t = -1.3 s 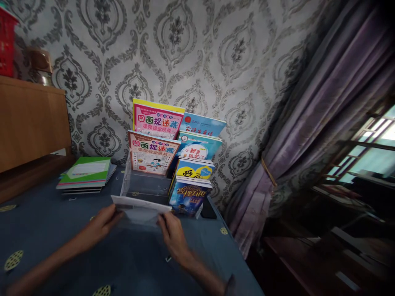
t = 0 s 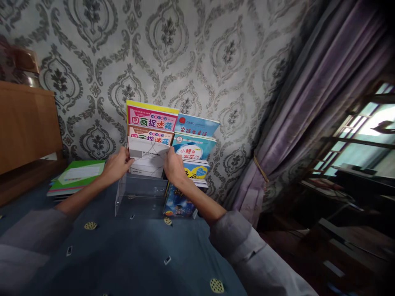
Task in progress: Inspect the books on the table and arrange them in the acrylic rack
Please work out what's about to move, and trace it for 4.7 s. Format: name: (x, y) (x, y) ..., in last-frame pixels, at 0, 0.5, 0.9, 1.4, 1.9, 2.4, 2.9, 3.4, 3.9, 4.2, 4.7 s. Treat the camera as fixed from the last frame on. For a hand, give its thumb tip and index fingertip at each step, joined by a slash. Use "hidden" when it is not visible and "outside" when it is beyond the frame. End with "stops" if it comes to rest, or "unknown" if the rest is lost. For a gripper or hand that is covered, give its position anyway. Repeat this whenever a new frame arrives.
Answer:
left hand: (133, 159)/(129, 153) (132, 157)/(129, 158) (130, 156)/(125, 157) (130, 152)/(126, 152) (130, 153)/(127, 154) (129, 154)/(127, 154) (129, 155)/(127, 155) (128, 156)/(127, 155) (127, 158)/(127, 156) (123, 164)/(124, 157) (95, 190)/(94, 177)
right hand: (167, 156)/(164, 152) (167, 154)/(166, 147) (163, 156)/(163, 148) (158, 161)/(162, 150) (158, 163)/(162, 152) (156, 164)/(161, 151) (156, 165)/(160, 153) (157, 166)/(160, 154) (158, 173)/(159, 159) (154, 191)/(154, 176) (149, 241)/(145, 231)

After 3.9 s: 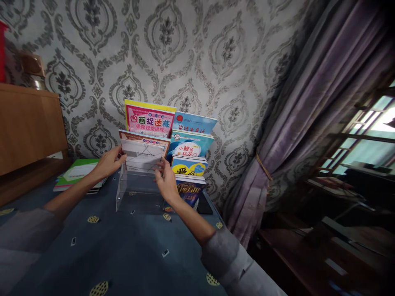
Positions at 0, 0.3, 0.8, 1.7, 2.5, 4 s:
green picture book: (80, 171) (80, 171) (85, 173) hidden (87, 180) (65, 278)
left hand: (126, 155)/(127, 154) (123, 162)/(124, 155) (97, 187)/(97, 174) unknown
right hand: (156, 170)/(158, 156) (152, 187)/(152, 173) (148, 235)/(145, 225) (148, 237)/(144, 229) (149, 238)/(140, 237) (148, 241)/(139, 240)

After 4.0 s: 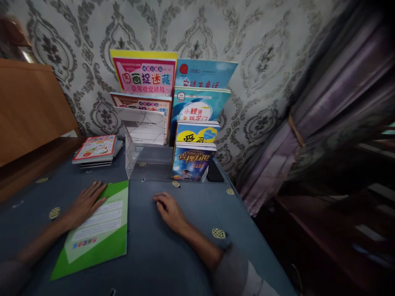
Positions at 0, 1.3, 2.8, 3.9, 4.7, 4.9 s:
green picture book: (97, 226) (172, 224) (172, 223) stops
left hand: (103, 198)/(105, 186) (166, 201)/(167, 188) (168, 199)/(168, 192) (167, 202)/(161, 194) (169, 201)/(166, 193) (172, 201)/(168, 191)
right hand: (158, 203)/(150, 202) (181, 200)/(177, 191) stops

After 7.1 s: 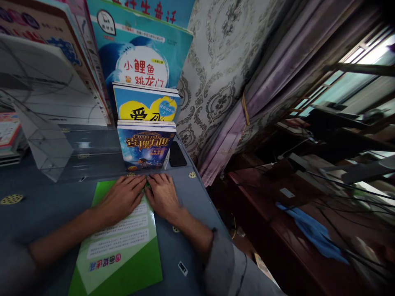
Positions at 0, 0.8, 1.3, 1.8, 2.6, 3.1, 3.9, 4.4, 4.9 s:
green picture book: (119, 231) (124, 237) (126, 227) (123, 225) (117, 223) (116, 222) (118, 223) (117, 224) (115, 228)
left hand: (143, 192)/(148, 181) (138, 187)/(140, 181) (109, 195)/(104, 201) (98, 203)/(99, 195) (100, 205)/(106, 192) (108, 206)/(121, 190) (118, 203)/(122, 189) (143, 204)/(145, 186) (152, 205)/(163, 189)
right hand: (145, 187)/(145, 179) (152, 182)/(148, 175) (132, 205)/(131, 193) (117, 217)/(119, 195) unknown

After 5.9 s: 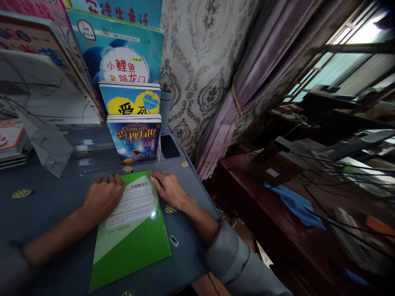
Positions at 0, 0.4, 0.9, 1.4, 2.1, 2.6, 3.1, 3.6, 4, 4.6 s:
left hand: (119, 184)/(118, 179) (142, 184)/(143, 174) (149, 184)/(152, 173) (147, 184)/(152, 176) (151, 208)/(162, 202) (157, 257)/(174, 244) (130, 198)/(136, 180) (124, 194)/(129, 178) stops
right hand: (150, 178)/(145, 178) (152, 176)/(146, 171) (151, 176)/(147, 166) (151, 174)/(147, 165) (150, 174)/(147, 167) (150, 175)/(146, 169) (149, 180)/(145, 171) (139, 197)/(137, 181) (109, 238)/(114, 207) outside/(92, 253)

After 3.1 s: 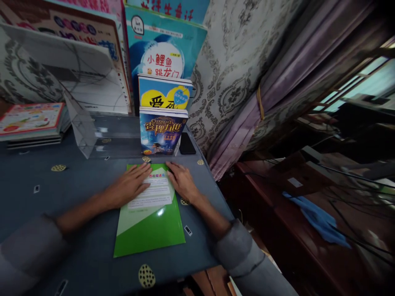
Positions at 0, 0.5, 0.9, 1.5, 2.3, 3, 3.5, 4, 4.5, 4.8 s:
green picture book: (149, 205) (149, 203) (146, 204) (148, 206) (147, 226) (144, 241) (109, 205) (121, 210) (125, 209) (124, 208)
left hand: (150, 186)/(155, 171) (144, 181)/(147, 168) (143, 181)/(147, 168) (142, 180)/(146, 168) (137, 194)/(142, 181) (85, 226)/(106, 215) (77, 182)/(90, 179) (120, 167)/(122, 173) (120, 159)/(122, 161) (109, 178)/(115, 175)
right hand: (167, 172)/(163, 163) (157, 186)/(156, 172) (130, 218)/(135, 191) (117, 262)/(118, 227) outside/(116, 261) (183, 277)/(175, 253) (134, 196)/(143, 190) (140, 224)/(151, 228) (152, 229)/(162, 236) (136, 197)/(138, 201)

